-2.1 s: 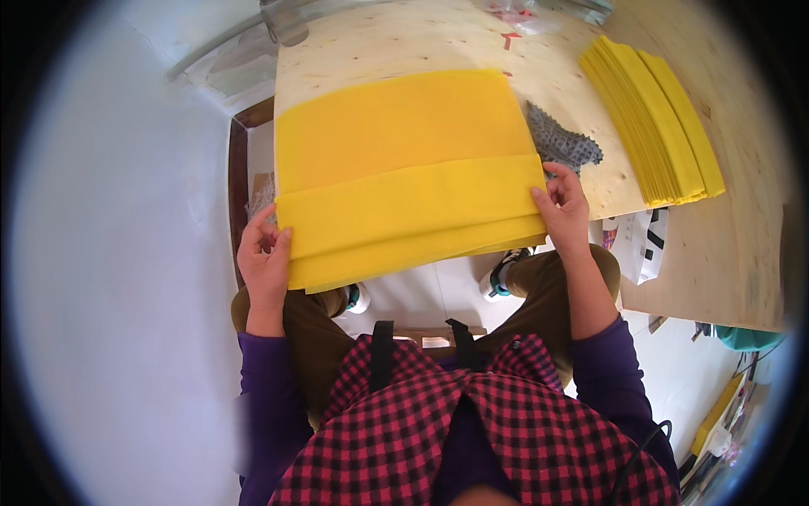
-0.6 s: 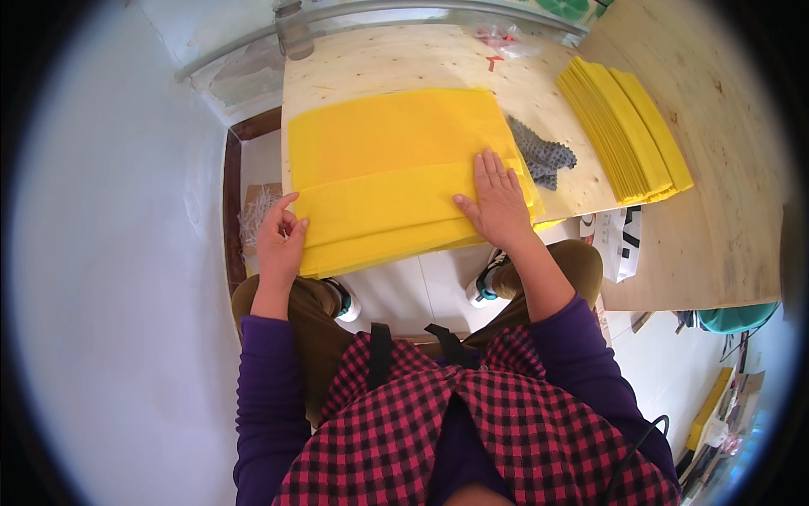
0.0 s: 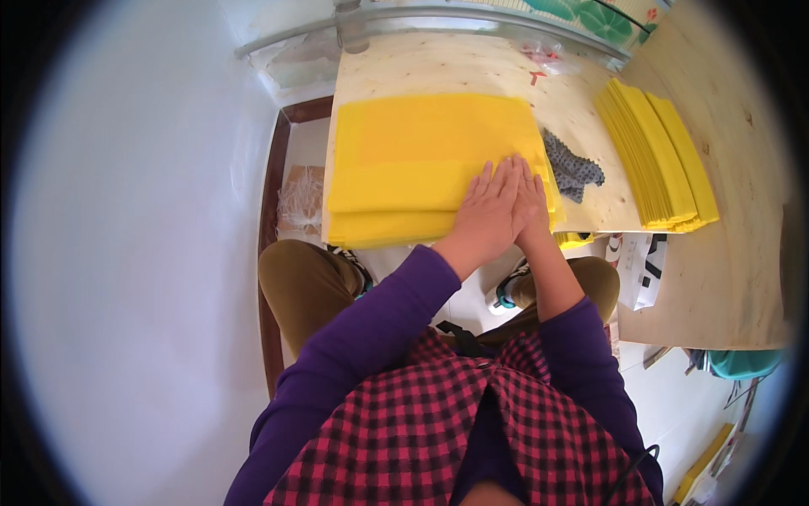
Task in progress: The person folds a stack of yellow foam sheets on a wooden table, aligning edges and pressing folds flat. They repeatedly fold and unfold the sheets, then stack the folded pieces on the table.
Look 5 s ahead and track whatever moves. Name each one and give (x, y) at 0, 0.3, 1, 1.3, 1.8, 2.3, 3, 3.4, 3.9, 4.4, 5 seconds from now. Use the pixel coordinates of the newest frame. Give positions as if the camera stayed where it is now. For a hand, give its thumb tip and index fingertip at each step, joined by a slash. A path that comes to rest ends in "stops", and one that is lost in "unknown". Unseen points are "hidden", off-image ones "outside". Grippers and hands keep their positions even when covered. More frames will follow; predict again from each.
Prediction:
left hand: (524, 208)/(510, 167) (481, 212)/(452, 169) (402, 209)/(368, 172) (403, 209)/(367, 174) (466, 205)/(443, 164) (392, 203)/(362, 171) unknown
right hand: (493, 197)/(509, 159) (484, 193)/(511, 159) (387, 215)/(406, 169) (463, 213)/(490, 173) unknown

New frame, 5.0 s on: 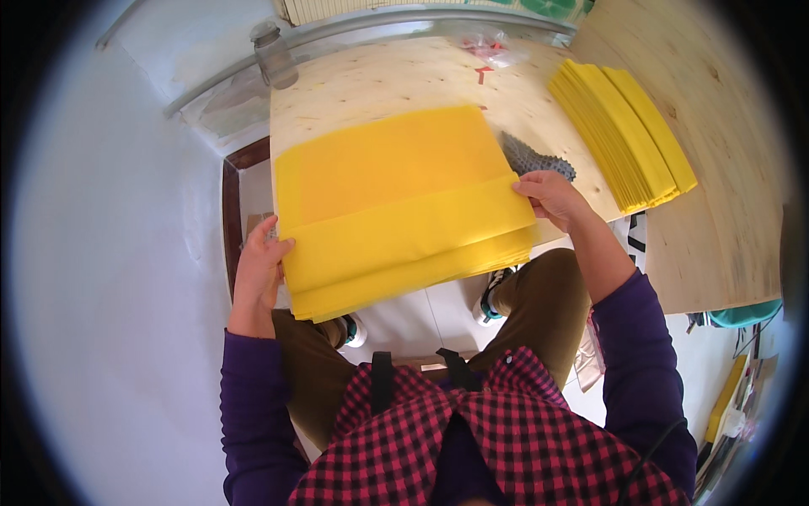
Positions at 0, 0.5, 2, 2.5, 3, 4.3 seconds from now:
folded yellow sheets with pink stripe: (399, 192) (395, 201) (396, 212) (397, 216) (403, 212) (416, 204)
left hand: (290, 240)/(279, 218) (283, 178)/(280, 169) (282, 225)/(285, 218) (276, 230)/(284, 224) (311, 162)/(313, 148) (381, 211)/(373, 176)
right hand: (513, 181)/(511, 188) (480, 134)/(479, 138) (499, 154)/(497, 154) (505, 157)/(504, 158) (504, 158)/(500, 158) (537, 128)/(508, 118)

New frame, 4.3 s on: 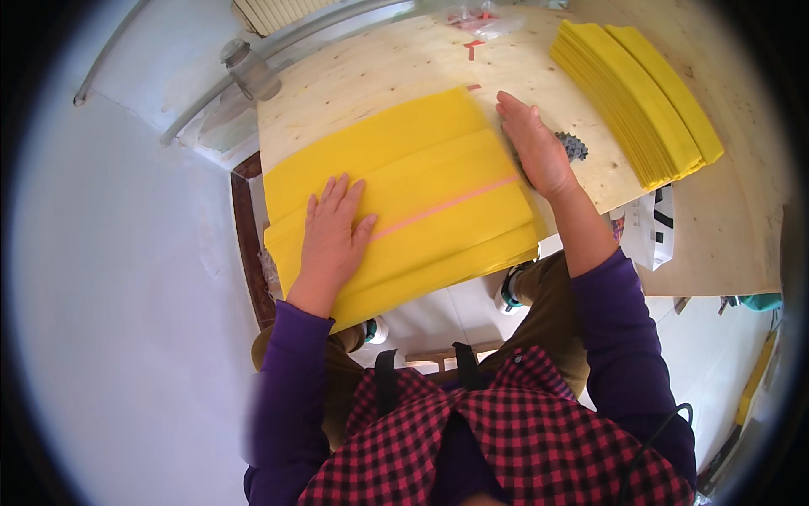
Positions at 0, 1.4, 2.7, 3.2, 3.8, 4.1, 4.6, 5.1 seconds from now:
folded yellow sheets with pink stripe: (404, 209) (394, 223) (394, 224) (391, 224) (397, 217) stops
left hand: (371, 219)/(358, 183) (376, 221)/(361, 187) (379, 231)/(356, 195) (347, 231)/(305, 204) (382, 214)/(333, 189) (363, 219)/(315, 200) (365, 222)/(315, 202) (369, 215)/(322, 195)
right hand: (532, 104)/(500, 96) (477, 164)/(471, 141) (405, 208)/(423, 155) (427, 199)/(455, 148) (434, 190)/(464, 146) (464, 172)/(498, 135) (369, 207)/(391, 158) (433, 176)/(470, 134)

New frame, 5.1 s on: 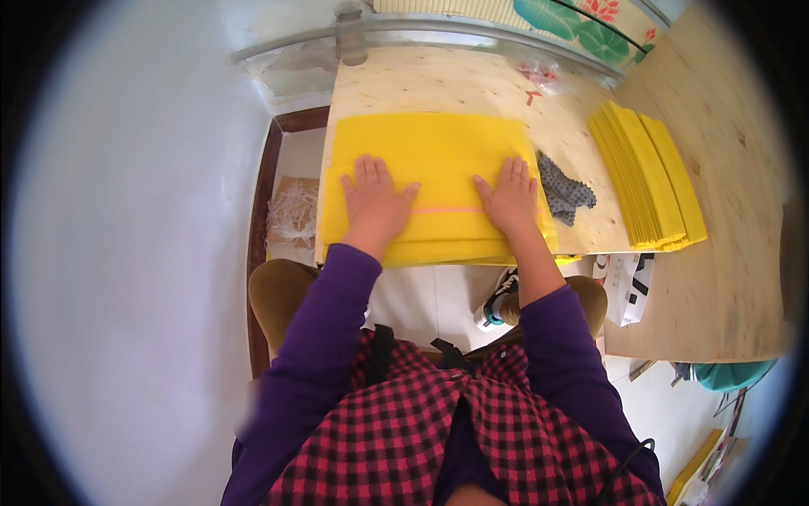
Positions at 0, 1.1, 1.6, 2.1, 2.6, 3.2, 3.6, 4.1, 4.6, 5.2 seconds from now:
folded yellow sheets with pink stripe: (439, 200) (436, 201) (437, 200) (432, 199) (430, 201) (457, 57) (504, 90) (495, 118) (469, 218) (493, 224)
right hand: (477, 179)/(513, 159) (476, 178)/(507, 158) (436, 188)/(464, 155) (459, 168)/(463, 150) (434, 173)/(439, 160) (526, 71)/(511, 54) (520, 136)/(509, 122) (536, 145)/(521, 136) (523, 223)/(501, 229) (547, 287)/(533, 285)

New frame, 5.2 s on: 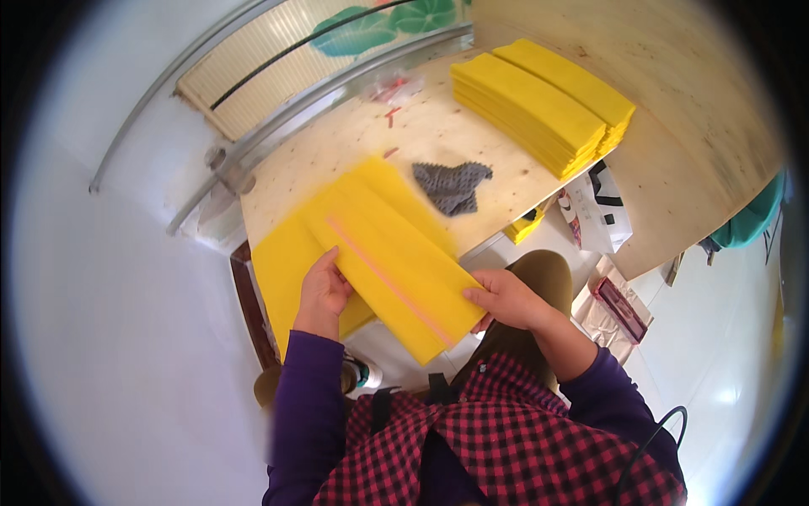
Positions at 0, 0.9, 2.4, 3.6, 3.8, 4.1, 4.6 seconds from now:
folded yellow sheets with pink stripe: (396, 263) (532, 101) (525, 97) stops
left hand: (339, 248)/(345, 240) (478, 77)/(478, 76) (389, 93)/(368, 94) (237, 327)/(230, 320) (242, 349)/(237, 342) (265, 350)/(263, 341) (312, 344)/(279, 329)
right hand: (464, 290)/(455, 294) (599, 125)/(598, 130) (594, 136)/(610, 127) (457, 206)/(453, 187) (460, 186)/(462, 177) (460, 183)/(464, 178) (445, 212)/(445, 199)

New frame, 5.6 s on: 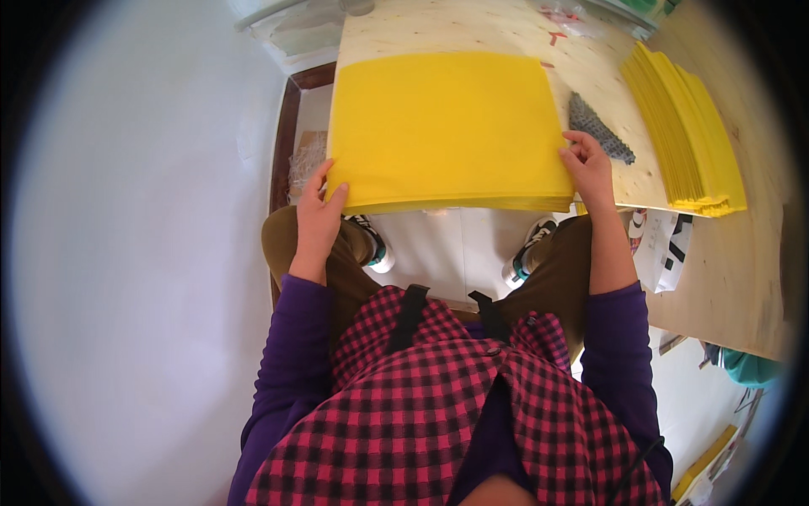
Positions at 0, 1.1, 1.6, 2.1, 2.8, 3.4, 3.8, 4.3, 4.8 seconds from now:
left hand: (345, 186)/(335, 161) (342, 155)/(345, 146) (352, 114)/(355, 107) (351, 126)/(357, 116) (356, 123)/(360, 112) (355, 128)/(361, 117) (352, 139)/(358, 129) (350, 133)/(357, 125) (340, 179)/(346, 157)
right hand: (559, 150)/(563, 136) (540, 142)/(537, 137) (541, 124)/(539, 113) (543, 125)/(542, 113) (541, 117)/(540, 109) (552, 130)/(550, 122) (552, 138)/(550, 129) (560, 137)/(559, 127) (564, 147)/(565, 136)

